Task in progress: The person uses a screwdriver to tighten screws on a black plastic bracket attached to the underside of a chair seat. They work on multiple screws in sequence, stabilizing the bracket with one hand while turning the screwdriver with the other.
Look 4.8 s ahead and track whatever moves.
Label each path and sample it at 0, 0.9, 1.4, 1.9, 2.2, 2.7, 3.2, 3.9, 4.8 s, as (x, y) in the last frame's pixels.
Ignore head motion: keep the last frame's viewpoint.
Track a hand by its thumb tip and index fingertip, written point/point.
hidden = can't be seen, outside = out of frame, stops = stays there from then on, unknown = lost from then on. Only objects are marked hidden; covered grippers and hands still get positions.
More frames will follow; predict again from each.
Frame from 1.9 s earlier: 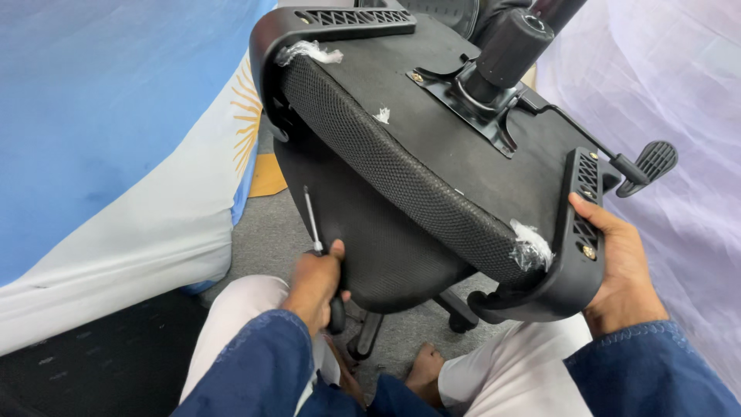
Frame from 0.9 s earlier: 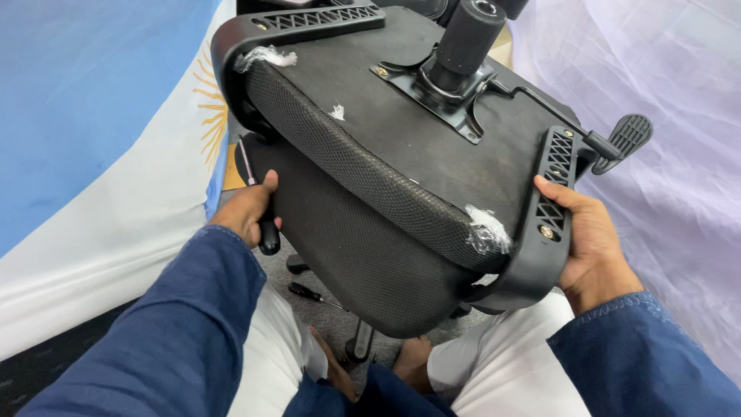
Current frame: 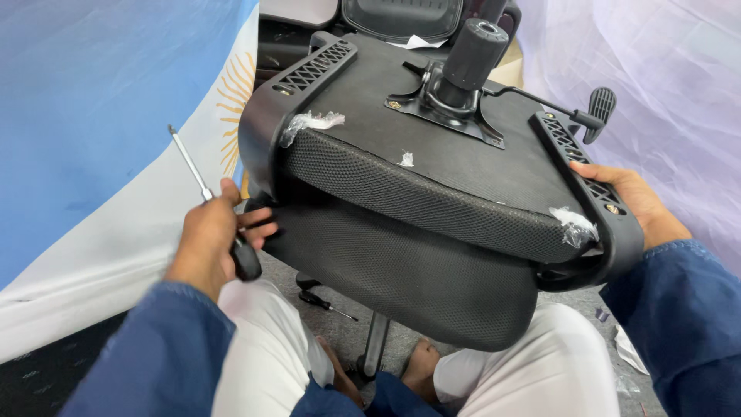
black chair seat with armrests: (426, 153) (424, 151) (396, 149) (395, 138) (399, 141) (423, 136) (426, 142) (430, 150) (447, 153)
black-handled screwdriver: (213, 203) (227, 206) (194, 217) (231, 224) (506, 156) (471, 154) (459, 159) (450, 157) (479, 168)
black mesh swivel chair on wheels: (394, 266) (398, 272) (375, 277) (527, 309) stops
left hand: (227, 180)/(244, 199) (251, 199)/(253, 219) (220, 200)/(218, 222) (286, 207)/(268, 239) (534, 157)/(520, 170) (492, 164)/(480, 162) (477, 173)/(468, 167) (462, 169)/(443, 149) (477, 154)/(467, 167)
right hand: (577, 167)/(564, 168) (584, 168)/(576, 171) (558, 168)/(545, 172) (540, 170)/(526, 170) (532, 173)/(514, 176) (517, 179)/(491, 191) (510, 180)/(489, 195) (506, 186)/(487, 207) (482, 182)/(474, 146)

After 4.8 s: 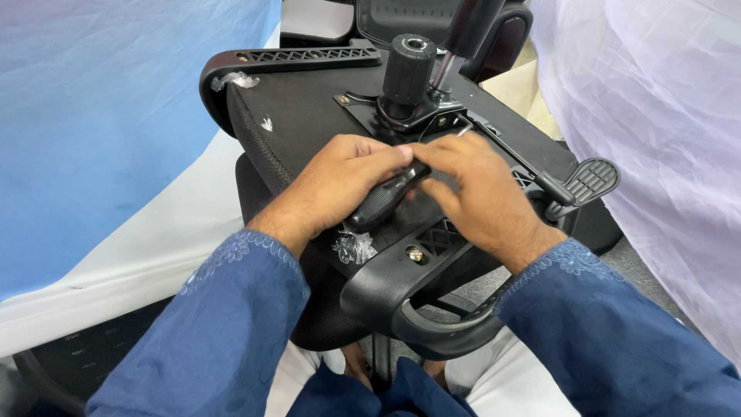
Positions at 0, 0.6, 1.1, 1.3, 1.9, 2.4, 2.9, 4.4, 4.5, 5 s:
black-handled screwdriver: (415, 171) (497, 122) (501, 127) (497, 135) (493, 133) (485, 132) (488, 135) (481, 134) stops
left hand: (404, 156)/(409, 171) (418, 303)/(411, 236) (418, 291)/(406, 232) (418, 289)/(406, 230) (436, 220)/(443, 220) (440, 233)/(439, 226) (434, 242)/(434, 233) (435, 235)/(441, 227) (434, 235)/(444, 226) (434, 224)/(449, 218)
right hand: (419, 186)/(406, 149) (477, 132)/(471, 119) (486, 140)/(471, 130) (480, 147)/(466, 137) (486, 153)/(464, 144) (475, 124)/(485, 115) (480, 141)/(471, 121) (473, 146)/(483, 87) (480, 148)/(474, 92) (476, 155)/(477, 101)

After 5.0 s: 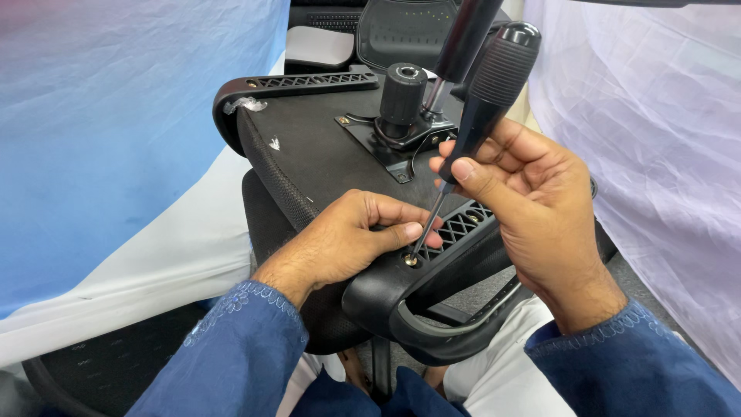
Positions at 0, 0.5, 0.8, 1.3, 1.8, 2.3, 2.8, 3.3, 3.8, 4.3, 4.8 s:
black-handled screwdriver: (467, 144) (479, 146) (475, 150) (468, 146) (478, 152) (468, 150) (476, 150) (484, 154) (485, 156) (480, 156) (473, 159)
left hand: (426, 230)/(440, 226) (427, 234)/(432, 230) (427, 240)/(435, 234) (430, 241)/(439, 237) (430, 236)/(433, 235) (428, 232)/(440, 230) (429, 236)/(439, 233) (432, 240)/(436, 237) (431, 245)/(439, 243) (432, 243)/(435, 243) (425, 248)/(427, 247)
right hand: (460, 165)/(460, 118) (458, 169)/(467, 136) (474, 169)/(466, 111) (457, 168)/(462, 111) (452, 170)/(459, 136) (466, 166)/(452, 133) (461, 163)/(468, 121) (456, 178)/(463, 139) (467, 184)/(466, 140) (452, 172)/(463, 146) (448, 174)/(455, 146)

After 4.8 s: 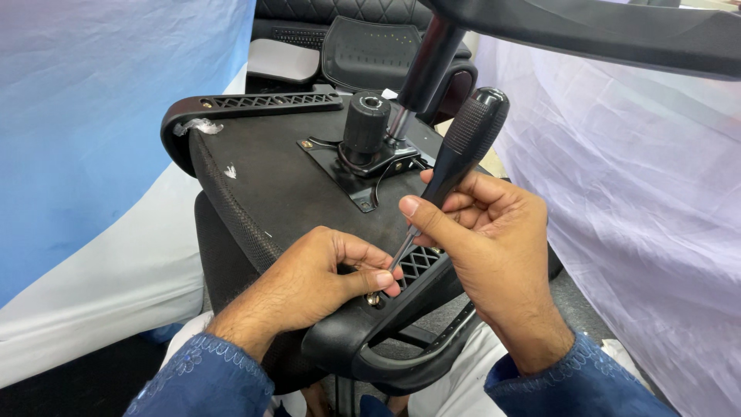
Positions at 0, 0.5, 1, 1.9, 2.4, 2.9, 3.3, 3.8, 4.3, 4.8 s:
right hand: (413, 206)/(420, 178) (428, 210)/(418, 164) (417, 200)/(412, 173) (423, 200)/(410, 166) (410, 221)/(412, 182) (424, 212)/(407, 178) (434, 212)/(419, 178) (422, 216)/(417, 179) (421, 211)/(411, 178) (433, 210)/(414, 166)

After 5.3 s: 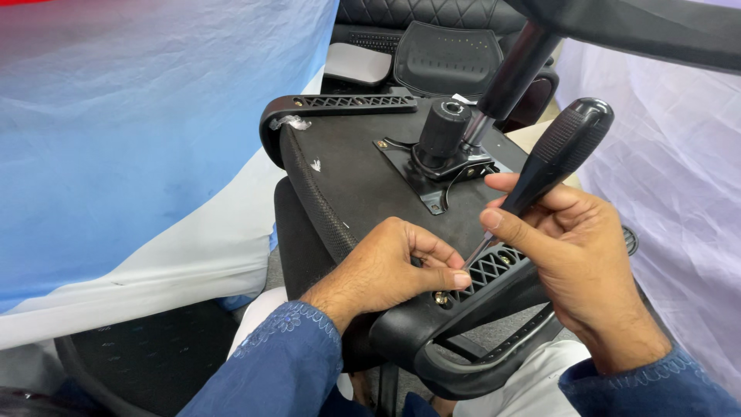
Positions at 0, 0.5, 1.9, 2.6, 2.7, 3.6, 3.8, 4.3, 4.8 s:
left hand: (465, 286)/(458, 273) (466, 286)/(463, 267) (465, 282)/(469, 279) (462, 275)/(471, 274) (463, 275)/(472, 273) (464, 278)/(470, 269) (467, 281)/(474, 278) (469, 282)/(473, 275) (467, 279)/(476, 269)
right hand: (496, 219)/(494, 187) (500, 219)/(504, 180) (516, 221)/(495, 184) (516, 220)/(501, 184) (509, 218)/(506, 180) (517, 219)/(510, 182) (518, 221)/(504, 181) (512, 224)/(508, 192) (514, 227)/(504, 182)

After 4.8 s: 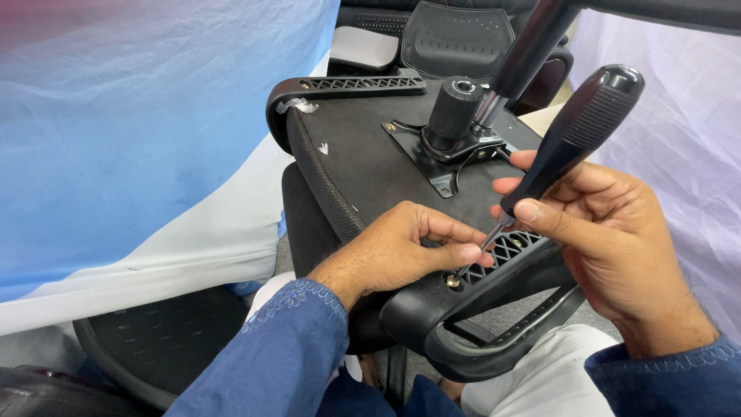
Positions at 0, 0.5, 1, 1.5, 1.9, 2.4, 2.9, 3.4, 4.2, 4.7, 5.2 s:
left hand: (478, 260)/(487, 252) (478, 253)/(484, 250) (480, 257)/(483, 258) (476, 245)/(491, 241) (481, 244)/(491, 245) (482, 257)/(475, 241) (488, 240)/(493, 237) (492, 253)/(485, 237) (495, 243)/(486, 221) (494, 227)/(499, 215) (500, 245)/(490, 222)
right hand: (528, 206)/(518, 161) (531, 194)/(532, 157) (524, 195)/(524, 157) (525, 197)/(520, 159) (519, 194)/(516, 158) (529, 199)/(517, 162) (528, 190)/(508, 152) (523, 186)/(530, 144) (527, 179)/(534, 129) (538, 170)/(526, 115) (528, 184)/(546, 108)

